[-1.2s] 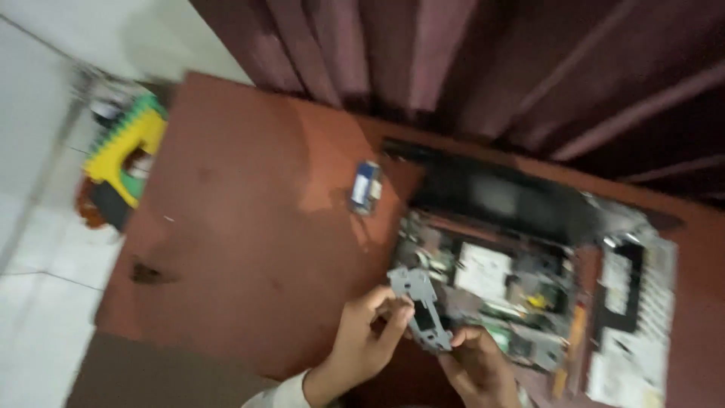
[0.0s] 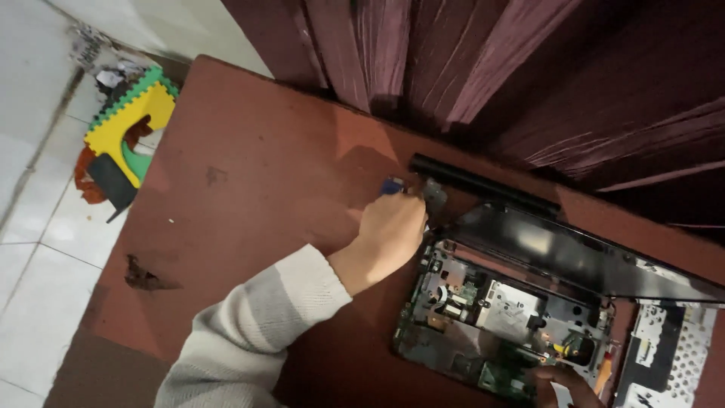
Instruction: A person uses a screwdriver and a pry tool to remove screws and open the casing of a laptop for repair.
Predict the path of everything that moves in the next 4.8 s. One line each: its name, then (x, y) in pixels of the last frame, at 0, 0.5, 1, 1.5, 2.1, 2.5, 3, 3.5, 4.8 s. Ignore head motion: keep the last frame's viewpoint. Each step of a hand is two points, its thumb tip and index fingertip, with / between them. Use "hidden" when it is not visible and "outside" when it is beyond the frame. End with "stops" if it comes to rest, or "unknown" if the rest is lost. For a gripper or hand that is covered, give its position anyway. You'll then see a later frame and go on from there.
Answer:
grey metal bracket plate: (432, 204) (427, 213) (431, 213) (426, 214) (424, 230) (425, 235) (414, 230) stops
left hand: (409, 221)/(409, 232) (409, 229)/(425, 198) (424, 245)/(426, 190) (419, 214)/(407, 212) (401, 226)/(423, 209) (409, 257)/(420, 216) (387, 280)/(397, 234) (366, 311)/(368, 292) (365, 219)/(368, 215)
right hand: (536, 386)/(532, 367) (534, 381)/(528, 369) (531, 374)/(522, 355) (530, 371)/(522, 354) (539, 368)/(529, 358) (541, 376)/(534, 361) outside/(542, 359) (488, 407)/(511, 343) (490, 407)/(507, 343)

